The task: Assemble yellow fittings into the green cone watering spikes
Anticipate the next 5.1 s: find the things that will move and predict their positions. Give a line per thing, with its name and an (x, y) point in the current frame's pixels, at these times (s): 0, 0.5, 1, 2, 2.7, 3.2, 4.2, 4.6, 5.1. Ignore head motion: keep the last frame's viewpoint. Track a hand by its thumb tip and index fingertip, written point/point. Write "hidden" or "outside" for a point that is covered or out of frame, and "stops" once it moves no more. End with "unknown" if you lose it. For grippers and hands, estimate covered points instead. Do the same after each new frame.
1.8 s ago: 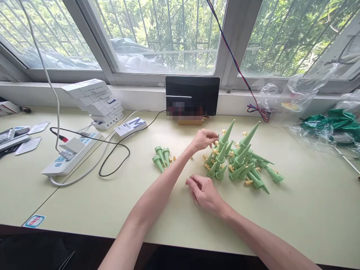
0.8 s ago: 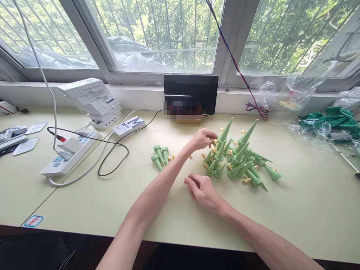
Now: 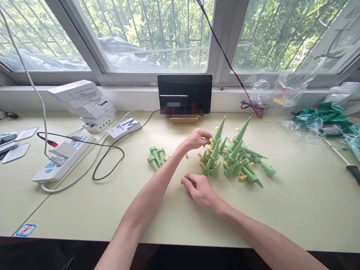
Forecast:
green cone watering spike: (161, 156) (161, 156) (161, 156) (161, 156) (161, 156) (161, 158) (188, 171) (189, 171) (188, 179)
left hand: (210, 142)/(213, 145) (211, 142)/(215, 142) (193, 138)/(192, 137) (155, 163)/(155, 165) (166, 167)/(159, 174) (163, 168)/(160, 175) (183, 190)/(182, 196) (185, 191)/(185, 195) (186, 167)/(187, 166)
right hand: (182, 178)/(186, 190) (182, 178)/(188, 189) (180, 177)/(186, 188) (181, 182)/(184, 191) (182, 183)/(185, 192) (181, 183)/(186, 192) (189, 172)/(188, 161) (188, 174)/(188, 162) (185, 178)/(186, 164)

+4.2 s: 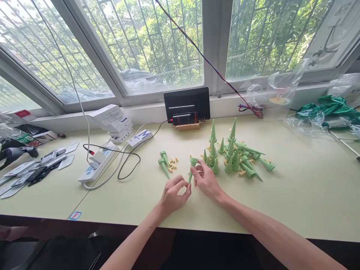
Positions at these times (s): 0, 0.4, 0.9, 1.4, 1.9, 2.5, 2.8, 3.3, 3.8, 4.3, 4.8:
green cone watering spike: (192, 170) (193, 169) (192, 177) (187, 176) (168, 166) (165, 164) (164, 164) (164, 164) (165, 164) (165, 164) (168, 165)
small yellow fitting: hidden hidden hidden hidden hidden hidden hidden (174, 165) (173, 164) (174, 165) (179, 172)
left hand: (188, 185)/(187, 190) (190, 185)/(190, 190) (189, 165)/(191, 165) (188, 166)/(189, 164) (166, 154)/(170, 157) (164, 153)/(167, 158) (161, 152)/(165, 158) (161, 152)/(165, 158) (162, 153)/(166, 157) (162, 152)/(166, 158) (166, 153)/(169, 158)
right hand: (191, 169)/(192, 161) (191, 170)/(191, 161) (188, 174)/(190, 163) (187, 177)/(189, 165) (185, 180)/(185, 184) (178, 166)/(176, 162) (176, 164)/(173, 162) (179, 164)/(177, 166) (178, 164)/(176, 167) (177, 162)/(176, 165) (181, 173)/(180, 176)

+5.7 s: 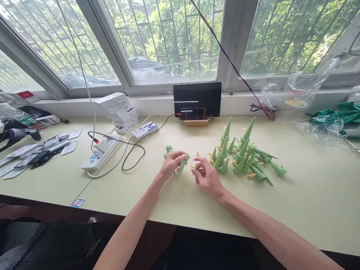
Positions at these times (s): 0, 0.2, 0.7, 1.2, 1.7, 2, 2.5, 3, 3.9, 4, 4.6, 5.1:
green cone watering spike: (182, 166) (183, 166) (185, 164) (187, 169) (187, 166) (187, 166) (187, 168) (187, 169) stops
left hand: (186, 156)/(189, 159) (187, 156)/(191, 159) (188, 154)/(194, 156) (193, 157)/(196, 161) (191, 156)/(194, 158) (191, 155)/(193, 159) (193, 159)/(194, 160) (193, 159)/(195, 161) (195, 162)/(195, 162) stops
right hand: (193, 170)/(193, 161) (193, 170)/(194, 161) (193, 169)/(193, 164) (193, 170)/(192, 165) (194, 169)/(192, 163) (193, 169)/(193, 168) (195, 167)/(191, 168) (194, 167)/(192, 168) (197, 165)/(197, 172) (197, 165)/(197, 173) (195, 167)/(195, 170) (196, 167)/(198, 176)

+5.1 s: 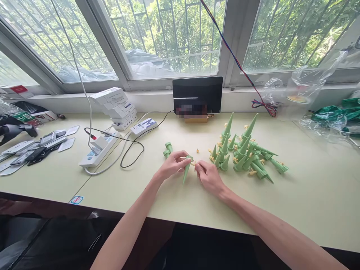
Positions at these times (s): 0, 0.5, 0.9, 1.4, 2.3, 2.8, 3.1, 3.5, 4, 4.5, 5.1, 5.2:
right hand: (196, 164)/(198, 174) (195, 164)/(197, 174) (195, 166)/(197, 173) (195, 167)/(198, 175) (196, 165)/(198, 175) (197, 166)/(197, 175) (196, 164)/(194, 167) (196, 163)/(195, 166) (196, 163)/(196, 165) (197, 164)/(197, 169) (196, 165)/(198, 174) (196, 165)/(198, 174)

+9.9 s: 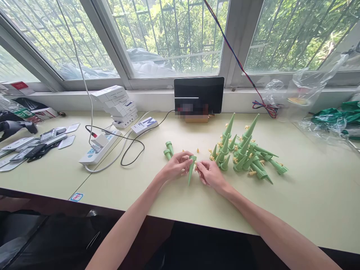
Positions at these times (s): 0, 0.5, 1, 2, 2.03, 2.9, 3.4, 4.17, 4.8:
left hand: (194, 161)/(195, 159) (194, 161)/(195, 160) (194, 161)/(195, 160) (195, 162)/(194, 164) (195, 162)/(194, 164) (196, 162)/(195, 163) (196, 161)/(195, 163) (181, 149)/(182, 152) (183, 149)/(185, 147)

